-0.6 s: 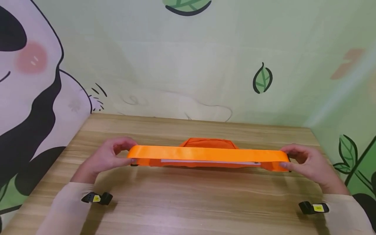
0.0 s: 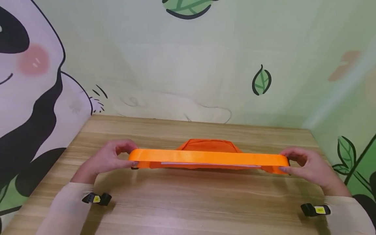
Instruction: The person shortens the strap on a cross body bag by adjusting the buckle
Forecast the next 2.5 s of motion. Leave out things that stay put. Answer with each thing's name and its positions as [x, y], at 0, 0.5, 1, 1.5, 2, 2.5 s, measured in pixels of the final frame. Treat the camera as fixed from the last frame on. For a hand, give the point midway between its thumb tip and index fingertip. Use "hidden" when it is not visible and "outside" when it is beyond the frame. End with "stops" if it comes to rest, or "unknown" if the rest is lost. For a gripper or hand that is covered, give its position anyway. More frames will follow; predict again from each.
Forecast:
left hand: [142, 154] [142, 153] [142, 153] [143, 160] stops
right hand: [270, 159] [266, 155] [263, 157] [255, 165] [252, 167] [251, 166]

